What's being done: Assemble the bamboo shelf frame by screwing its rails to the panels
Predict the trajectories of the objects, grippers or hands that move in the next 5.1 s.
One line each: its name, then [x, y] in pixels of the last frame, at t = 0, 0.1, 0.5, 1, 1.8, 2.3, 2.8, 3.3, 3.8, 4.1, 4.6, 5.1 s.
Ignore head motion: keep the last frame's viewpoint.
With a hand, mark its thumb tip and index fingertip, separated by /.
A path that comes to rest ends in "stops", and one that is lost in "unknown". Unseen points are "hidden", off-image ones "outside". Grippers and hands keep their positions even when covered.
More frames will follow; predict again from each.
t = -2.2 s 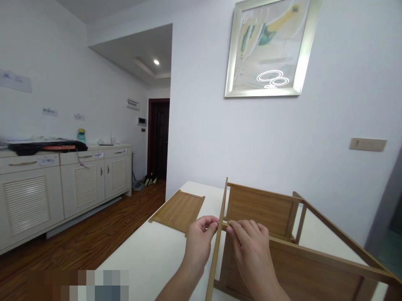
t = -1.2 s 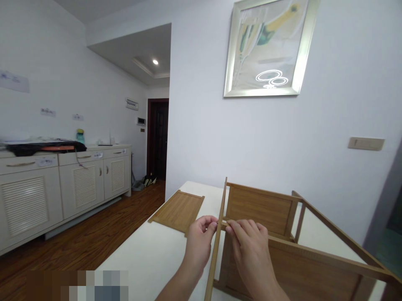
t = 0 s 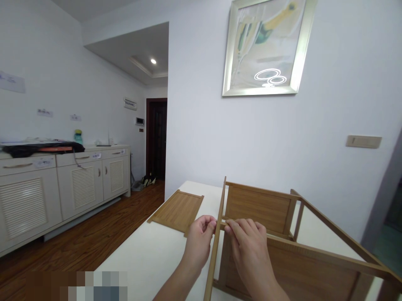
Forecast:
left hand: [219, 217]/[217, 223] [218, 218]/[216, 221] [218, 216]/[217, 225] [218, 216]/[217, 226] [218, 216]/[216, 226] [217, 219]/[216, 222] [217, 216]/[216, 225] [214, 219]/[216, 226] [214, 217]/[216, 225] [216, 217]/[217, 226] [214, 220]/[217, 226] [207, 225]/[209, 224]
right hand: [231, 224]/[225, 224] [232, 224]/[225, 224] [232, 224]/[225, 224] [232, 225]/[225, 223] [232, 225]/[225, 224] [232, 225]/[225, 224] [232, 225]/[225, 225] [232, 224]/[224, 224] [231, 226]/[225, 225] [232, 226]/[224, 226] [230, 226]/[224, 225] [249, 256]/[238, 237]

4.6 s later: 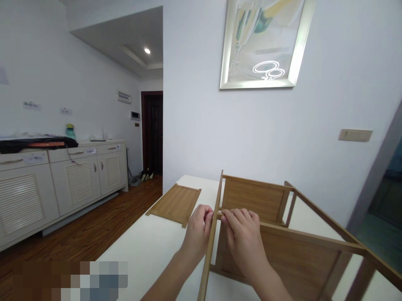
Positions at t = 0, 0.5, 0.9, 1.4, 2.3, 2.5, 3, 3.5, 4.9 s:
left hand: [211, 210]/[214, 216] [204, 215]/[206, 213] [172, 246]/[172, 241] unknown
right hand: [227, 215]/[221, 215] [243, 241]/[233, 225] outside outside outside outside outside outside unknown

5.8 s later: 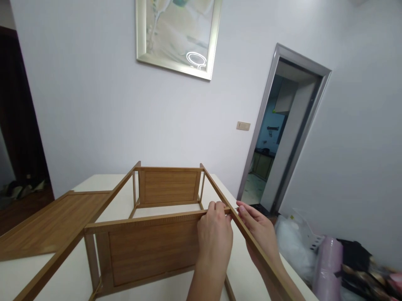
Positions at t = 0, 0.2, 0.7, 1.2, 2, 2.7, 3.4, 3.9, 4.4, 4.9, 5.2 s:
right hand: [240, 206]/[236, 203] [238, 206]/[237, 202] [236, 209]/[237, 210] [236, 208]/[236, 209] [236, 210]/[234, 207] [236, 209]/[233, 214] [238, 206]/[235, 214] [235, 206]/[235, 219] [237, 205]/[234, 214] [235, 204]/[235, 219] [239, 203]/[235, 215]

